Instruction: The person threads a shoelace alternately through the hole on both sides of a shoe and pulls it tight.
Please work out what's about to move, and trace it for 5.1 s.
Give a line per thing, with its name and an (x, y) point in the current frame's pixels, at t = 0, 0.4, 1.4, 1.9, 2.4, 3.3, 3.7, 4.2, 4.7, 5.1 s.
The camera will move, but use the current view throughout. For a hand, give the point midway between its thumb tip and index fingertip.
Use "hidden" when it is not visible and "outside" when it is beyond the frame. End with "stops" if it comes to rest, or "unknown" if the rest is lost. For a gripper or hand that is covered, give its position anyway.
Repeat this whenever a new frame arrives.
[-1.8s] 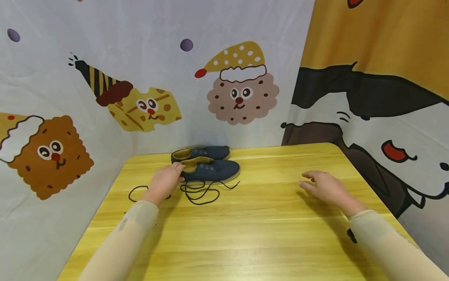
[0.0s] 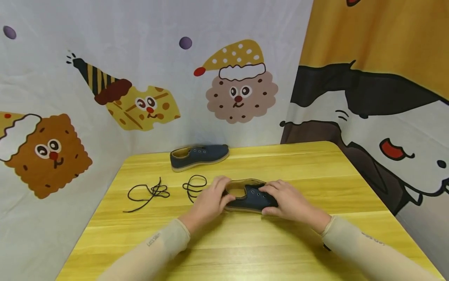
navy blue shoe: (250, 197) (250, 196) (247, 193) (247, 192) (247, 193) (247, 193) (247, 191) (248, 189) (239, 187) (239, 189)
black shoelace: (195, 187) (209, 193) (191, 180) (190, 206) (191, 205) (183, 190) (182, 191) (193, 193) (194, 201) (197, 205)
left hand: (231, 189) (213, 189) (183, 154) (204, 181) (206, 191) (217, 201) (212, 191) (230, 191) (244, 200) (250, 199)
right hand: (263, 201) (260, 199) (257, 194) (257, 194) (257, 193) (261, 193) (259, 193) (258, 189) (251, 188) (252, 191)

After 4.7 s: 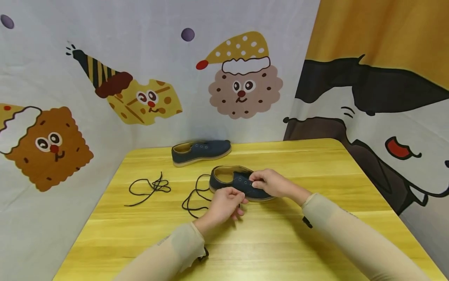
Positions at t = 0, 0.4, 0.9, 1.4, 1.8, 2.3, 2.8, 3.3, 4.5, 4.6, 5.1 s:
navy blue shoe: (241, 184) (241, 186) (242, 186) (241, 186) (241, 186) (241, 191) (240, 193) (242, 192) (247, 191) stops
black shoelace: (196, 198) (198, 202) (199, 202) (199, 202) (199, 202) (223, 210) (230, 211) (229, 202) (224, 200) (223, 199) (199, 192)
left hand: (246, 197) (252, 196) (253, 195) (256, 194) (257, 195) (243, 179) (249, 186) (250, 175) (250, 177) (250, 179) (248, 180)
right hand: (252, 185) (254, 188) (254, 189) (253, 188) (253, 189) (253, 190) (253, 190) (253, 191) (253, 176) (252, 175) (252, 171)

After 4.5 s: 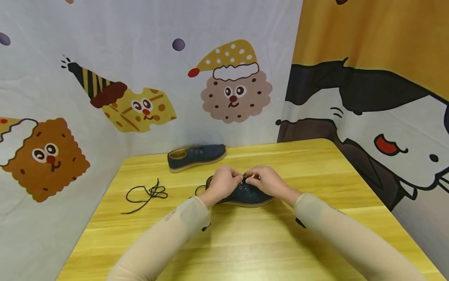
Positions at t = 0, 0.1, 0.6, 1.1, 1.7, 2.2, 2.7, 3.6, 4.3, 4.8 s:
black shoelace: (219, 202) (218, 202) (194, 195) (193, 199) (192, 200) (208, 210) (210, 208) (210, 205) (224, 205) hidden
left hand: (244, 178) (244, 180) (242, 182) (247, 178) (241, 175) (242, 170) (245, 172) (208, 114) (168, 132) unknown

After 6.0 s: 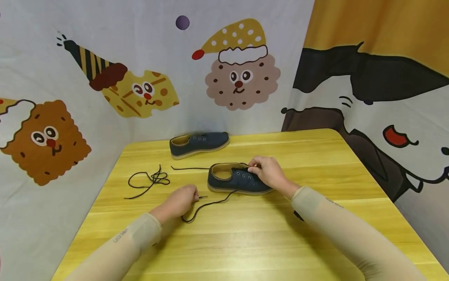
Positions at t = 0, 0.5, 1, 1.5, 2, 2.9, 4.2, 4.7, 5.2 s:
black shoelace: (223, 200) (222, 203) (224, 203) (213, 162) (210, 161) (224, 162) (225, 148) (230, 156) (232, 200)
left hand: (197, 199) (175, 170) (168, 160) (160, 151) (165, 142) (223, 144) (158, 96) (177, 117) (244, 168)

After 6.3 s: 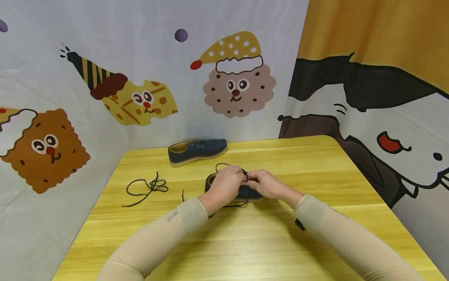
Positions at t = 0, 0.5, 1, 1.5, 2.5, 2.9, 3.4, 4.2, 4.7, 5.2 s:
black shoelace: (235, 206) (234, 205) (234, 205) (232, 168) (232, 204) (233, 204) (232, 204) (229, 204) (230, 204) (232, 174)
left hand: (246, 182) (245, 182) (243, 182) (247, 185) (242, 185) (244, 186) (244, 184) (238, 184) (236, 184) (210, 166)

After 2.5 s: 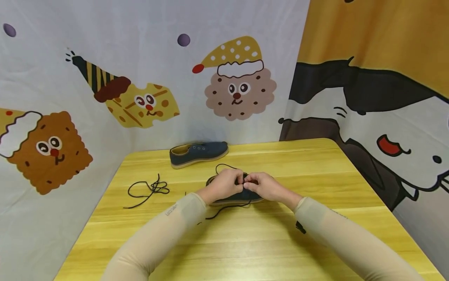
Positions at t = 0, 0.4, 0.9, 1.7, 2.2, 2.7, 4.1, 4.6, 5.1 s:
black shoelace: (233, 206) (233, 206) (233, 206) (230, 206) (231, 206) (233, 175) (221, 211) (206, 191) (218, 175)
left hand: (243, 187) (245, 187) (245, 186) (239, 186) (237, 186) (211, 167) (189, 199) (190, 183) (220, 140)
right hand: (245, 185) (247, 186) (246, 185) (245, 185) (244, 187) (244, 187) (245, 184) (248, 179) (244, 176)

